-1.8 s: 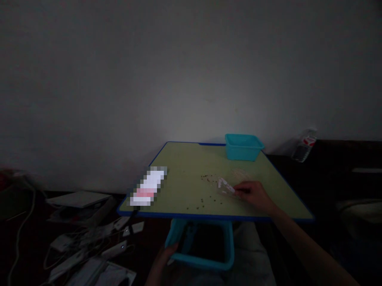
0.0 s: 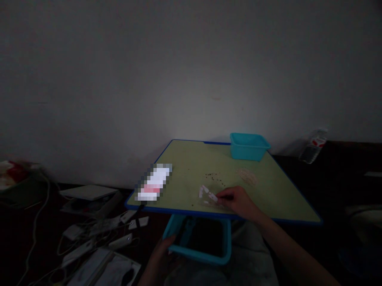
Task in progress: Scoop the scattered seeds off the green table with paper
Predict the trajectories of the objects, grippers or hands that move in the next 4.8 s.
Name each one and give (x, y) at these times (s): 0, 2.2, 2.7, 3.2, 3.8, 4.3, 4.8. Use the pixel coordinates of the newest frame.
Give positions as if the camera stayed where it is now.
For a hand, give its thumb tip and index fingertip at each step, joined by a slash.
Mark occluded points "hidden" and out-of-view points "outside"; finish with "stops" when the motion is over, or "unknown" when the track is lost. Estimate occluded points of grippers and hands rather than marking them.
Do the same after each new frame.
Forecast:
small folded white paper: (208, 194) (228, 174) (228, 176) (226, 178) (226, 180) (227, 180) (233, 176)
teal plastic tub with dark contents: (199, 237) (204, 240) stops
left hand: (172, 233)/(173, 232) (179, 243)/(180, 235) (180, 239)/(180, 232) (182, 236)/(182, 230) (180, 244)/(180, 235) (180, 241)/(181, 233) (179, 242)/(180, 238)
right hand: (219, 201)/(214, 201) (238, 179)/(234, 178) (238, 181)/(234, 180) (236, 183)/(233, 182) (236, 185)/(233, 183) (237, 185)/(233, 184) (242, 183)/(239, 182)

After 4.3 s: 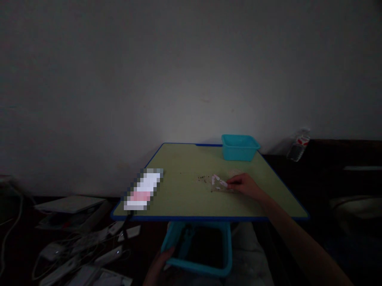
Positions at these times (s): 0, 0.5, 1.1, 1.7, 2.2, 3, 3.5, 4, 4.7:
small folded white paper: (218, 182) (224, 178) (224, 182) (225, 185) (226, 182) (226, 181) (226, 185) (225, 184) (222, 187)
right hand: (228, 187)/(225, 186) (234, 185)/(230, 184) (234, 188)/(231, 187) (236, 190)/(233, 189) (236, 188)/(234, 187) (237, 186)/(233, 186) (237, 190)/(234, 190) (235, 189)/(232, 188) (232, 191)/(230, 191)

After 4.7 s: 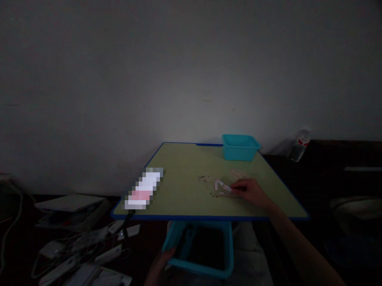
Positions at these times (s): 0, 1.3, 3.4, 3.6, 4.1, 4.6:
small folded white paper: (222, 187) (213, 203) (219, 170) (219, 170) (221, 168) (223, 163)
left hand: (172, 249)/(173, 244) (174, 243)/(176, 241) (171, 246)/(174, 246) (171, 239)/(176, 236) unknown
right hand: (233, 191)/(230, 190) (226, 207)/(222, 208) (229, 176)/(226, 177) (228, 176)/(226, 178) (230, 173)/(228, 175) (232, 168)/(230, 171)

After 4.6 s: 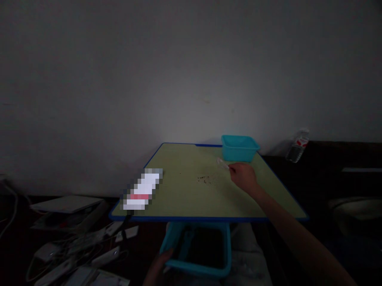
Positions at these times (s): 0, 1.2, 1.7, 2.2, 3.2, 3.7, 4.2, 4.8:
small folded white paper: (223, 164) (220, 166) (217, 165) (217, 157) (219, 179) (215, 181) (212, 190) (222, 176)
right hand: (232, 169)/(230, 171) (230, 167)/(226, 166) (227, 166)/(223, 165) (226, 161)/(223, 161) (228, 186)/(224, 186) (225, 187)/(221, 186) (225, 200)/(219, 199) (232, 186)/(229, 186)

